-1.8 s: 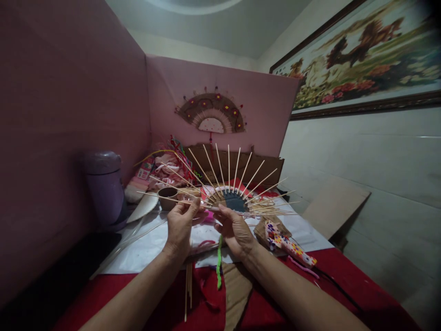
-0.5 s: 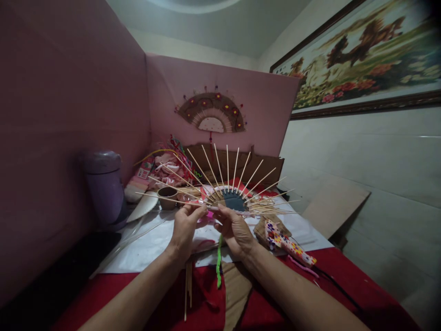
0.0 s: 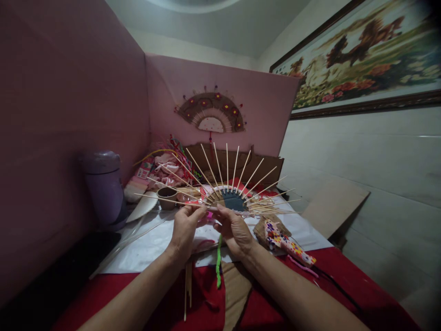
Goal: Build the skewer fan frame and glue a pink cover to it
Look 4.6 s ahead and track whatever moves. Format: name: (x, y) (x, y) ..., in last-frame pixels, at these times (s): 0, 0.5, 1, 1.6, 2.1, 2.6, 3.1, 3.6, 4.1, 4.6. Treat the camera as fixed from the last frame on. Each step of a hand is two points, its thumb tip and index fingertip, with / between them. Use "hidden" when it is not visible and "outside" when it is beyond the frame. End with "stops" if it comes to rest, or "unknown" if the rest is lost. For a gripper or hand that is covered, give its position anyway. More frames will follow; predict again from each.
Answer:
left hand: (208, 205)/(207, 208) (208, 208)/(204, 210) (202, 213)/(206, 217) (206, 210)/(207, 221) (210, 208)/(209, 220) (214, 212)/(211, 218) (220, 218)/(214, 227) (216, 214)/(215, 225) (217, 210)/(217, 214) (208, 202)/(214, 208)
right hand: (219, 206)/(215, 206) (226, 203)/(226, 201) (226, 203)/(227, 201) (223, 204)/(223, 203) (223, 202)/(223, 202) (223, 201)/(221, 204) (221, 202)/(222, 206) (221, 201)/(222, 206) (219, 204)/(218, 209) (225, 197)/(208, 207)

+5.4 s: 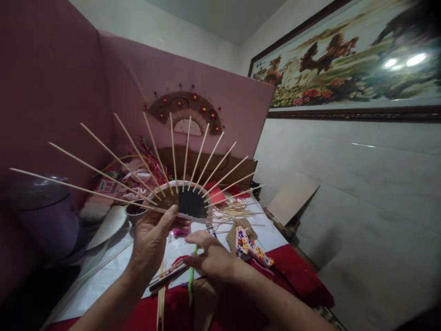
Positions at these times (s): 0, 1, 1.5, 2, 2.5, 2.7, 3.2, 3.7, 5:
skewer fan frame with dark semicircular hub: (181, 196) (168, 207) (183, 214) (189, 218) stops
floral-patterned hot glue gun: (250, 248) (260, 233) (271, 239) (192, 241) (194, 236) stops
left hand: (178, 210)/(179, 211) (171, 219)/(171, 222) (180, 229)/(185, 233) (189, 245)/(194, 240) (189, 244)/(194, 247) (189, 243)/(193, 243) (189, 243)/(194, 239) (191, 242)/(193, 239) (192, 247)/(196, 250)
right hand: (189, 259)/(184, 242) (259, 241)/(257, 238) (257, 250)/(249, 260) (185, 260)/(187, 264) (185, 253)/(192, 264) (186, 253)/(192, 261) (188, 253)/(195, 263) (190, 253)/(191, 255) (187, 256)/(190, 258)

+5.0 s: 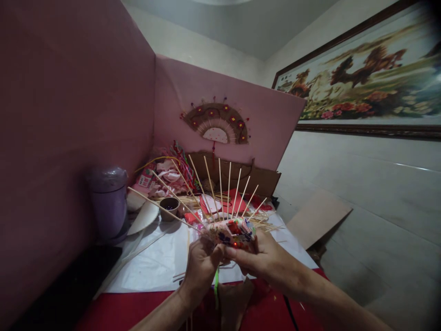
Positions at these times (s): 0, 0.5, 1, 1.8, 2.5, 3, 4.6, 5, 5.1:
skewer fan frame with dark semicircular hub: (220, 217) (218, 216) (218, 217) (219, 217) (221, 217) (222, 217) (212, 213) stops
floral-patterned hot glue gun: (234, 234) (235, 234) (237, 234) (235, 234) (230, 236) (229, 238) (292, 251) (278, 258) (279, 258)
left hand: (225, 245)/(226, 249) (226, 247)/(226, 241) (225, 246)/(225, 240) (225, 244)/(224, 245) (223, 243)/(224, 236) (223, 243)/(223, 240) (216, 227)/(214, 230) stops
right hand: (228, 250)/(227, 254) (229, 252)/(230, 256) (230, 252)/(231, 255) (227, 251)/(229, 256) (225, 257)/(227, 264) (225, 258)/(223, 263) (296, 257)/(290, 249) (285, 268)/(278, 250) (285, 264)/(282, 248)

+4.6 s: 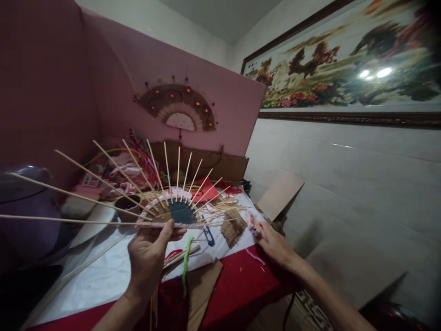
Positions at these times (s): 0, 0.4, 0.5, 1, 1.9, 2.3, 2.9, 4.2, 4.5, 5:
skewer fan frame with dark semicircular hub: (172, 208) (172, 208) (172, 208) (188, 199) (194, 195) stops
floral-patterned hot glue gun: (255, 228) (244, 237) stops
left hand: (176, 222)/(175, 225) (174, 223)/(175, 225) (174, 223)/(175, 225) (187, 213)/(187, 214) (167, 209)/(166, 212) (169, 213)/(168, 214) (169, 214)/(168, 215) (170, 214)/(174, 215) stops
right hand: (258, 232)/(254, 226) (249, 244)/(244, 230) (249, 241)/(247, 228) (197, 210)/(181, 215) (197, 201)/(195, 206) stops

